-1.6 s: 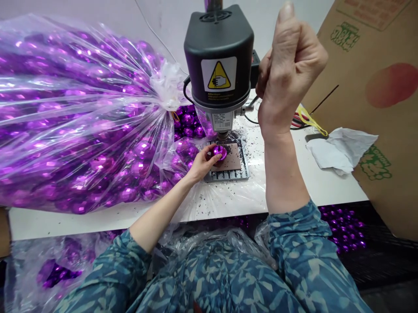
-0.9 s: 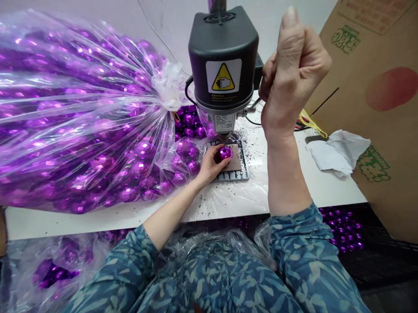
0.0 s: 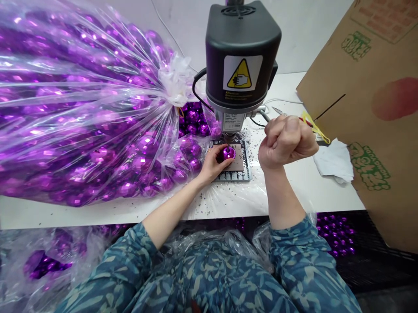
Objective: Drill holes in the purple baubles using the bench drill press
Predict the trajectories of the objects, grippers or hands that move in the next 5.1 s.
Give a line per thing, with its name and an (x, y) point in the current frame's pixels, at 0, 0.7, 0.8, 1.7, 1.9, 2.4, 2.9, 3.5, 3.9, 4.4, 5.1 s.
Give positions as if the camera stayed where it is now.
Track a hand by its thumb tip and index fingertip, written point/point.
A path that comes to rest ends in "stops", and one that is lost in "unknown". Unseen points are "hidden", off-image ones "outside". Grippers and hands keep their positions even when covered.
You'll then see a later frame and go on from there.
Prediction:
drill press feed lever: (265, 116) (268, 110) (267, 110) (268, 106) (269, 106) (269, 107) (271, 108) (270, 108) (268, 111) stops
purple faceted bauble: (229, 153) (225, 162) (229, 192) hidden hidden hidden hidden hidden hidden hidden hidden
purple faceted bauble: hidden hidden hidden hidden hidden (212, 147) (221, 152) (229, 153) stops
left hand: (233, 159)/(228, 146) (231, 167)/(222, 155) (235, 198)/(230, 184) (209, 128)/(212, 126) (208, 133)/(213, 128) (213, 147)/(213, 138) (224, 150)/(218, 143) (232, 160)/(227, 146) stops
right hand: (291, 120)/(279, 144) (359, 7)/(298, 87) (356, 26)/(299, 87) (335, 32)/(298, 98) (334, 34)/(298, 99) (335, 43)/(296, 102) (319, 51)/(293, 102) (319, 56)/(294, 105) (325, 68)/(291, 118) (300, 111)/(279, 141) (303, 96)/(284, 135)

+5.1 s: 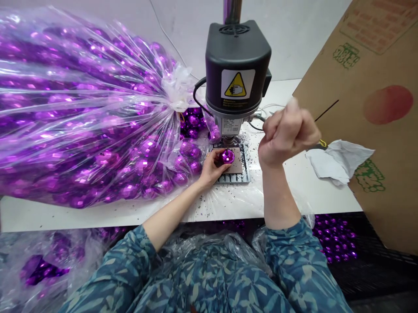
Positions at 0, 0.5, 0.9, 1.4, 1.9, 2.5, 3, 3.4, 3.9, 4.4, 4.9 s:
purple faceted bauble: hidden hidden hidden (215, 152) (221, 159) (227, 157) (227, 157) (227, 157) (228, 157) (245, 235) hidden
left hand: (231, 164)/(224, 151) (236, 243)/(248, 242) (206, 138)/(213, 133) (217, 159)/(215, 143) (224, 163)/(222, 152) (232, 163)/(227, 151) (232, 164)/(223, 151) (232, 164)/(223, 152) (233, 163)/(224, 151) (238, 242)/(249, 245) (202, 142)/(208, 141)
right hand: (292, 105)/(278, 139) (314, 67)/(288, 110) (307, 69)/(285, 111) (302, 72)/(283, 113) (301, 75)/(285, 114) (303, 76)/(282, 116) (294, 109)/(274, 139) (280, 128)/(275, 149) (275, 134)/(272, 155) (306, 72)/(287, 112) (305, 69)/(283, 112)

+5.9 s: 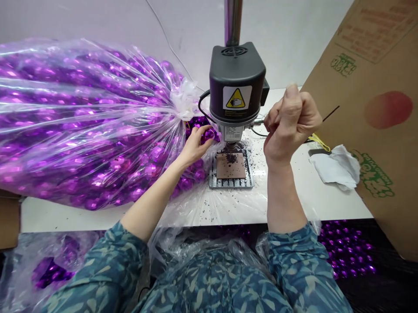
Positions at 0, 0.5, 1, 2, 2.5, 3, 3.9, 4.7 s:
purple faceted bauble: (208, 136) (222, 163) (220, 162) (231, 163) (230, 162) (230, 162) (245, 233) hidden
left hand: (212, 140)/(213, 128) (222, 163)/(220, 157) (218, 156)/(216, 152) (235, 171)/(230, 156) (235, 167)/(227, 157) (235, 167)/(227, 157) (246, 247)/(252, 240) (206, 148)/(210, 145)
right hand: (293, 87)/(280, 122) (296, 91)/(280, 123) (293, 94)/(278, 124) (294, 98)/(280, 127) (289, 103)/(280, 138) (280, 133)/(274, 153) (301, 86)/(284, 117) (293, 80)/(279, 118)

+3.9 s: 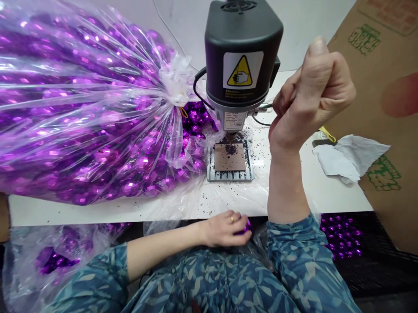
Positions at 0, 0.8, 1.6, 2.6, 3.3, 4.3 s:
purple faceted bauble: hidden hidden (219, 155) (225, 150) (230, 154) (230, 153)
left hand: (245, 240)/(251, 233) (204, 138)/(208, 135) (215, 145)/(223, 151) (227, 151)/(222, 141) (235, 161)/(227, 148) (234, 160)/(227, 148)
right hand: (347, 43)/(301, 99) (324, 41)/(294, 101) (342, 43)/(293, 100) (337, 45)/(298, 107) (329, 55)/(295, 107) (294, 117)/(283, 144)

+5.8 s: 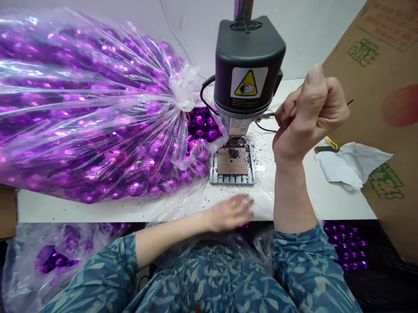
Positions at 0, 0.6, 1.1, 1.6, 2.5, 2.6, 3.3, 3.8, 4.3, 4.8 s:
drill press feed lever: (271, 115) (274, 114) (275, 114) (277, 114) (283, 122) (283, 122) (287, 122) (273, 114) stops
purple faceted bauble: hidden (212, 125) (226, 157) (225, 155) (222, 196) (234, 242) hidden hidden hidden hidden
purple faceted bauble: hidden hidden hidden hidden hidden hidden hidden hidden (210, 148) (224, 157)
left hand: (242, 216)/(252, 215) (220, 137)/(221, 129) (227, 157)/(224, 149) (228, 156)/(223, 147) (227, 186)/(231, 188) (231, 234)/(241, 224) (243, 189)/(254, 201) (199, 148)/(203, 141) (206, 141)/(212, 136) (228, 160)/(222, 150)
right hand: (320, 69)/(299, 113) (320, 72)/(296, 116) (321, 74)/(298, 117) (329, 72)/(301, 118) (338, 81)/(283, 111) unknown

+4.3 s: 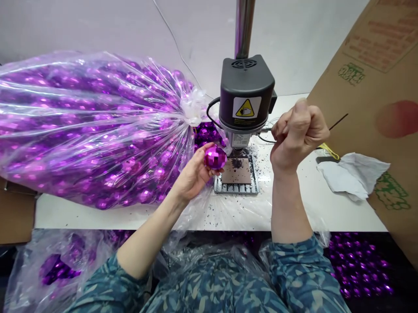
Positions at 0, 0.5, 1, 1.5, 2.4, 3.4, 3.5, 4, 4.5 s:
purple faceted bauble: (215, 158) (227, 167) (233, 167) (237, 168) (236, 167) (234, 178) (239, 208) hidden hidden
left hand: (212, 153)/(217, 148) (231, 170)/(225, 161) (236, 173)/(231, 160) (241, 174)/(233, 160) (241, 173)/(233, 161) (241, 186)/(233, 175) (246, 216)/(243, 201) (239, 253)/(250, 254) (208, 161)/(211, 156)
right hand: (303, 101)/(289, 134) (301, 103)/(288, 136) (305, 103)/(289, 135) (303, 104)/(289, 135) (292, 132)/(284, 156) (307, 93)/(293, 122) (308, 102)/(292, 124) (303, 94)/(292, 122) (301, 92)/(290, 126)

